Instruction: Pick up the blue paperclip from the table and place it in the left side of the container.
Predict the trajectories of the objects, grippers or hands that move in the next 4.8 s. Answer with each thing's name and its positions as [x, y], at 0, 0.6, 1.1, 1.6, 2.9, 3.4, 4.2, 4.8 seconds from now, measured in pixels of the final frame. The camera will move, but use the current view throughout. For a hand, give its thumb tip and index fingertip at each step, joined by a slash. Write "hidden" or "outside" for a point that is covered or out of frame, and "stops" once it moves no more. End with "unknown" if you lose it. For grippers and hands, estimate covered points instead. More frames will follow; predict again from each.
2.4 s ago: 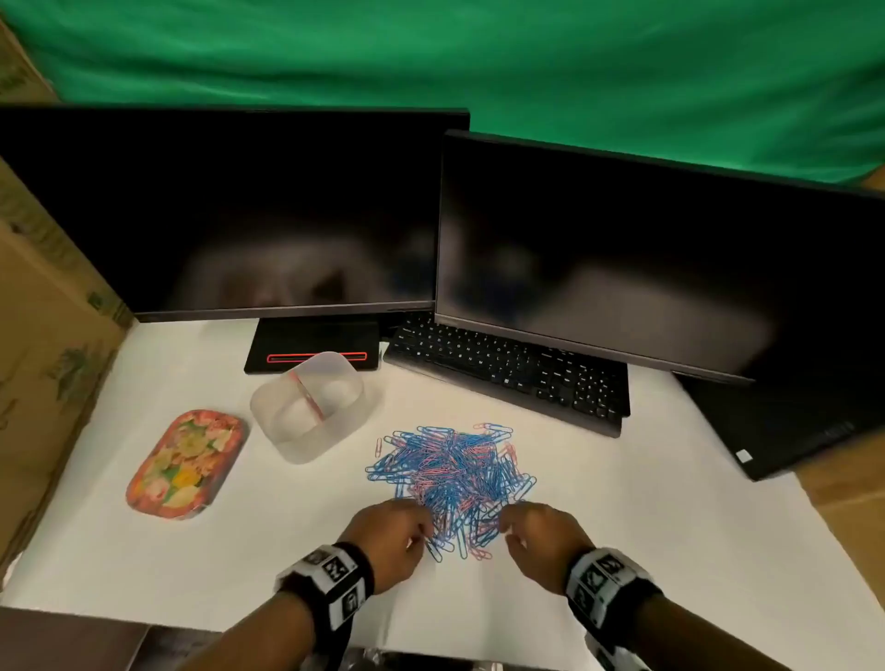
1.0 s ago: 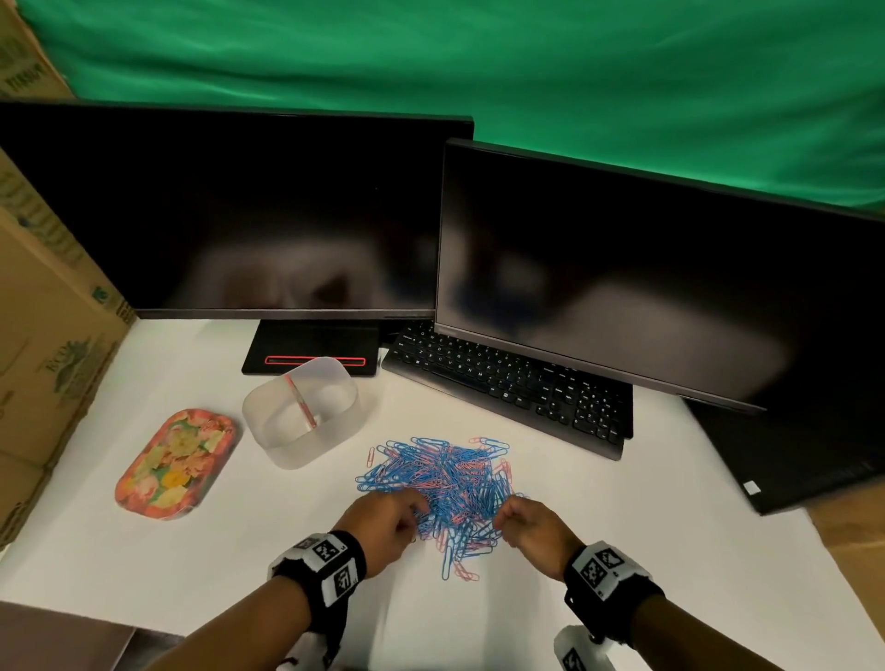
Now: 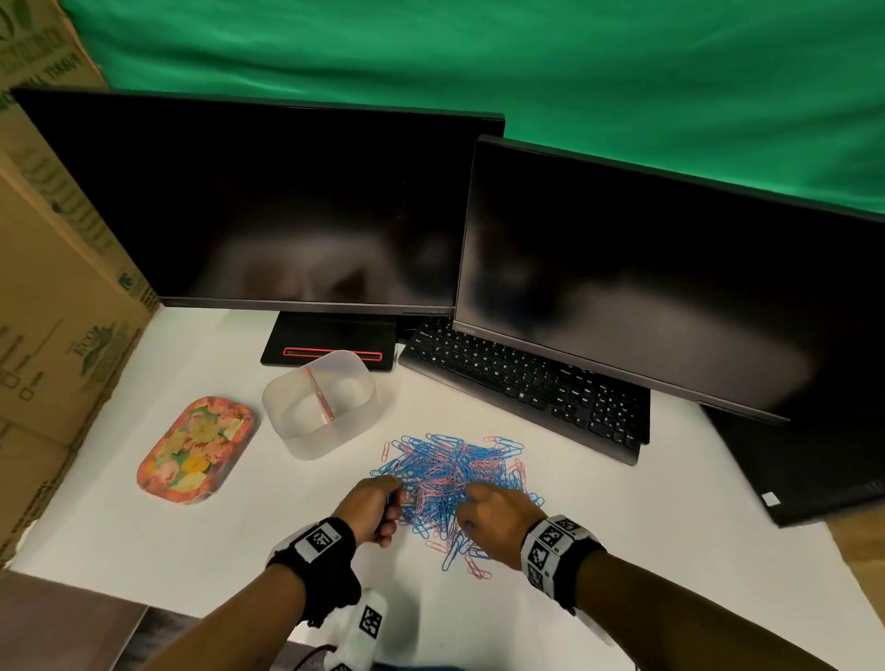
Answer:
bunch of blue paperclips: hidden hidden hidden [376, 458] hidden [302, 417] stops
left hand: [396, 482]/[399, 499] [443, 504]/[449, 506] [438, 504]/[441, 506] [393, 462]/[403, 466] [317, 402]/[327, 402] [430, 499]/[435, 496] [421, 488]/[433, 483] [424, 491]/[429, 488]
right hand: [468, 515]/[465, 519] [504, 500]/[489, 490] [486, 536]/[471, 528] [487, 515]/[492, 519] [376, 383]/[370, 391] [498, 499]/[495, 504] [473, 484]/[470, 486] [481, 487]/[486, 490]

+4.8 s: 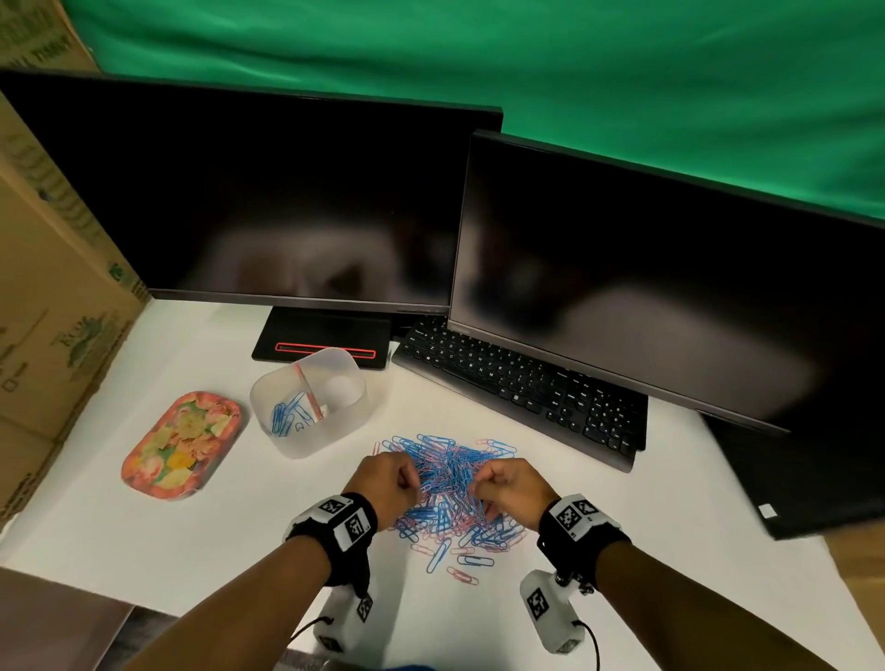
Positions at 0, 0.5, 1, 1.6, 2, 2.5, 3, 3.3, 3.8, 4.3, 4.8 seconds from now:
bunch of blue paperclips: hidden hidden [424, 462] [363, 476] [322, 450] [267, 414] [283, 421] hidden hidden hidden hidden
left hand: [413, 494]/[417, 492] [407, 492]/[418, 492] [430, 438]/[448, 458] [365, 457]/[372, 470] [373, 455]/[380, 470] [262, 365]/[279, 384] [283, 368]/[296, 377] [365, 464]/[369, 466] [373, 491]/[378, 493] [353, 495]/[369, 476] [349, 491]/[360, 477]
right hand: [470, 491]/[475, 495] [476, 490]/[478, 495] [425, 470]/[426, 473] [426, 506]/[434, 500] [435, 494]/[445, 499] [318, 406]/[315, 413] [380, 402]/[368, 409] [455, 472]/[440, 482] [417, 512]/[416, 500] [448, 513]/[446, 517] [488, 498]/[481, 494]

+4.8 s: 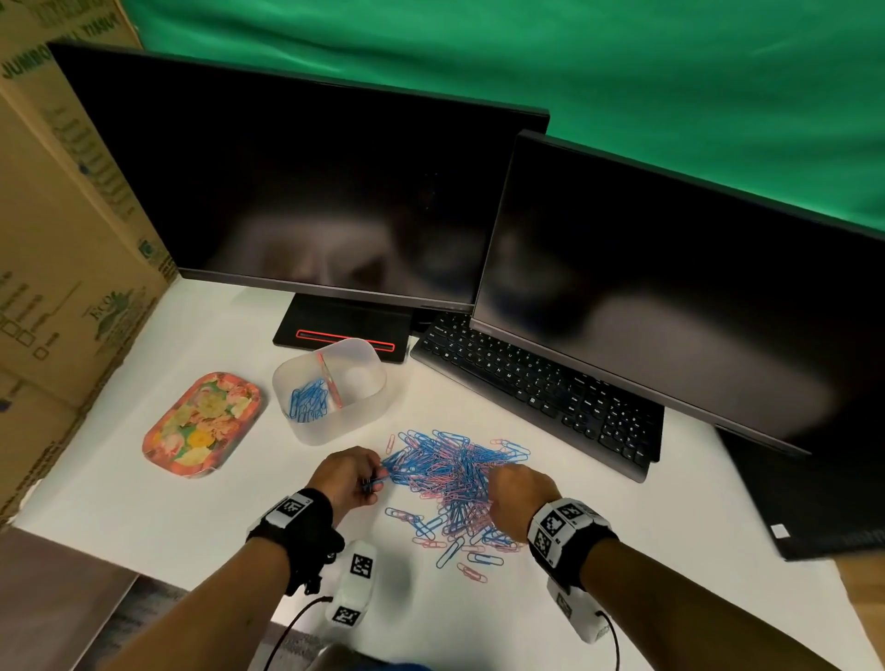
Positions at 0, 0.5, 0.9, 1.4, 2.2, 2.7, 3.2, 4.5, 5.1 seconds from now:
bunch of blue paperclips: [371, 479] [382, 476] [374, 471] [363, 465] [364, 466] [306, 427] [298, 398] hidden hidden
left hand: [364, 481]/[376, 468] [398, 480]/[401, 485] [417, 514]/[421, 515] [387, 473]/[386, 476] [372, 438]/[387, 443] [314, 398]/[325, 400] [285, 350]/[292, 349] [383, 496]/[393, 481] [409, 495]/[405, 473]
right hand: [501, 498]/[494, 494] [451, 501]/[444, 501] [449, 470]/[446, 468] [439, 513]/[431, 506] [442, 518]/[431, 509] [420, 484]/[417, 497] [318, 376]/[306, 374] [471, 525]/[453, 520] [470, 498]/[462, 504]

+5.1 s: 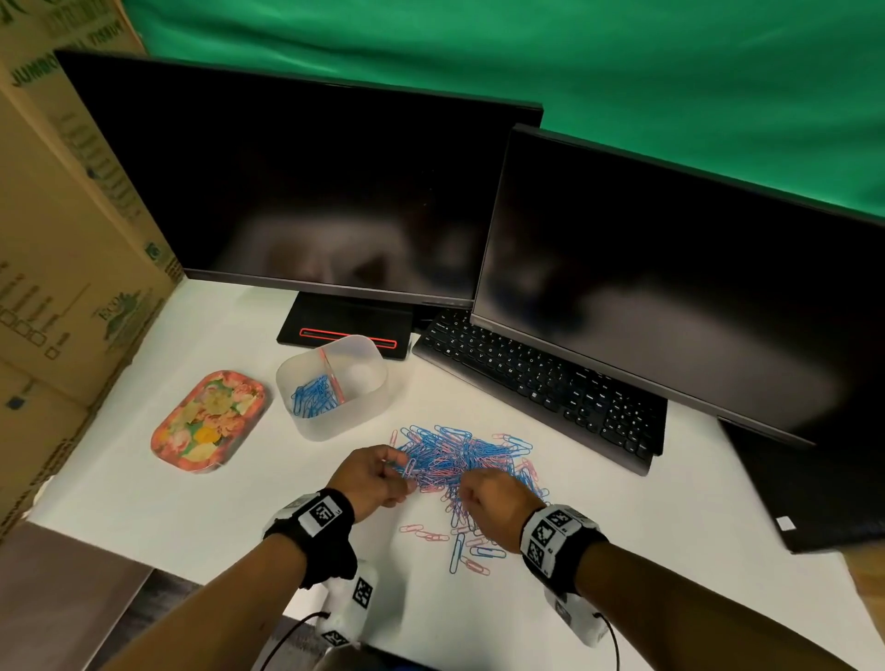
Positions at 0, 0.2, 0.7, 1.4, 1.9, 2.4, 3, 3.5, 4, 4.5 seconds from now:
bunch of blue paperclips: hidden hidden hidden hidden hidden hidden hidden hidden [364, 433] [303, 370]
left hand: [411, 489]/[407, 468] [404, 480]/[413, 477] [411, 456]/[423, 456] [376, 452]/[378, 455] [387, 466]/[383, 463] [370, 469]/[383, 468] [377, 447]/[400, 450] [389, 455]/[391, 446] [341, 417]/[354, 416] [277, 358]/[298, 356]
right hand: [472, 491]/[464, 497] [477, 476]/[455, 459] [468, 465]/[451, 468] [460, 507]/[462, 494] [463, 534]/[452, 523] [458, 539]/[458, 539] [433, 448]/[402, 435] [412, 464]/[409, 470] [415, 430]/[399, 436] [316, 363]/[308, 360]

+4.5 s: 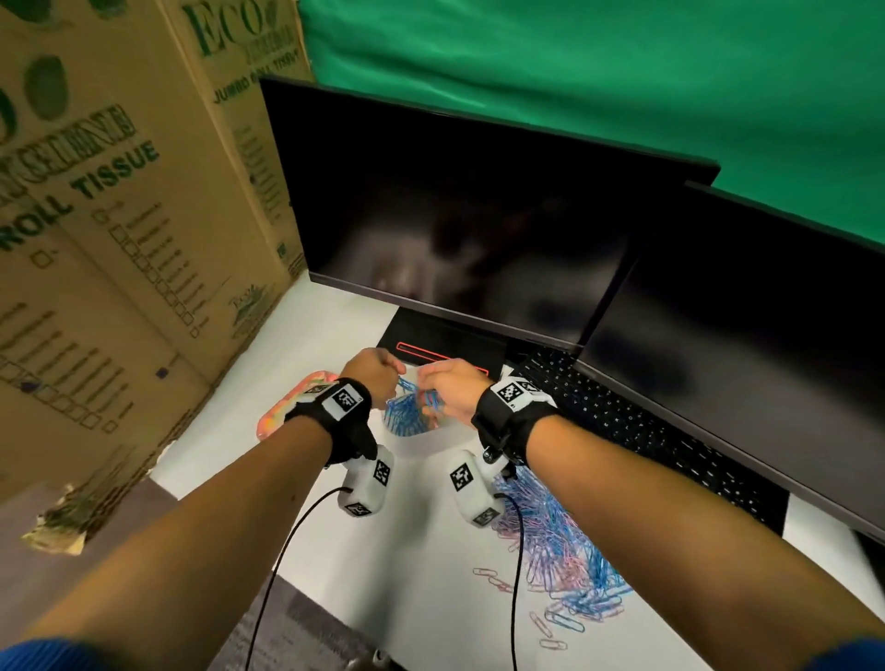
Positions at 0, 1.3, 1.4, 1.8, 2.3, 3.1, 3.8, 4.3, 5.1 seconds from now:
bunch of blue paperclips: hidden hidden hidden hidden hidden hidden [472, 484] [463, 465] [447, 432]
bunch of blue paperclips: hidden hidden hidden hidden hidden hidden [629, 556] [596, 510] [539, 431]
left hand: [385, 372]/[405, 374] [466, 485]/[455, 475] [463, 486]/[452, 480] [445, 483]/[448, 466] [442, 476]/[455, 467] [485, 510]/[480, 511] [496, 494]/[503, 493] [489, 482]/[499, 481] [456, 408]/[460, 406]
right hand: [422, 385]/[418, 382] [540, 491]/[523, 489] [529, 484]/[512, 480] [485, 478]/[475, 471] [495, 462]/[484, 458] [606, 557]/[599, 561] [609, 556]/[604, 536] [608, 532]/[604, 544] [533, 412]/[528, 415]

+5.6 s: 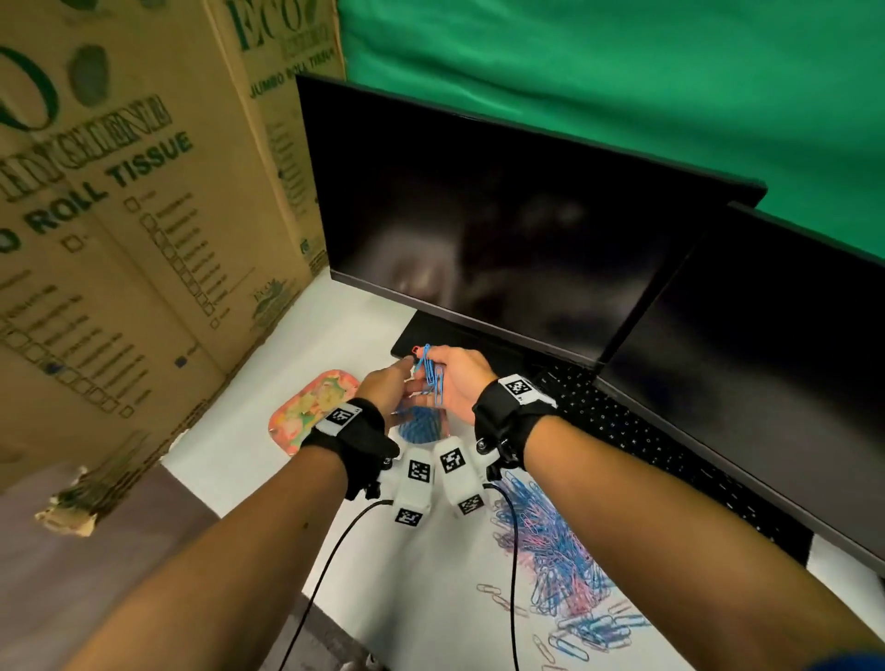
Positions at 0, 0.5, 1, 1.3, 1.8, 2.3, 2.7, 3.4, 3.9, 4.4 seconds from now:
bunch of blue paperclips: hidden hidden hidden hidden hidden [531, 492] [538, 478] [479, 483] hidden hidden
left hand: [413, 358]/[425, 374] [429, 373]/[429, 385] [511, 502]/[524, 500] [498, 513]/[510, 502] [495, 506]/[512, 498] [513, 489]/[524, 479] [542, 444]/[565, 467] [479, 477]/[491, 479] [506, 483]/[514, 479] [510, 490]/[510, 482]
right hand: [424, 357]/[414, 358] [447, 390]/[431, 384] [612, 527]/[597, 520] [623, 541]/[602, 521] [584, 518]/[585, 518] [593, 512]/[595, 504] [550, 479]/[545, 471] [574, 525]/[568, 516] [550, 493]/[556, 497] [566, 494]/[566, 506]

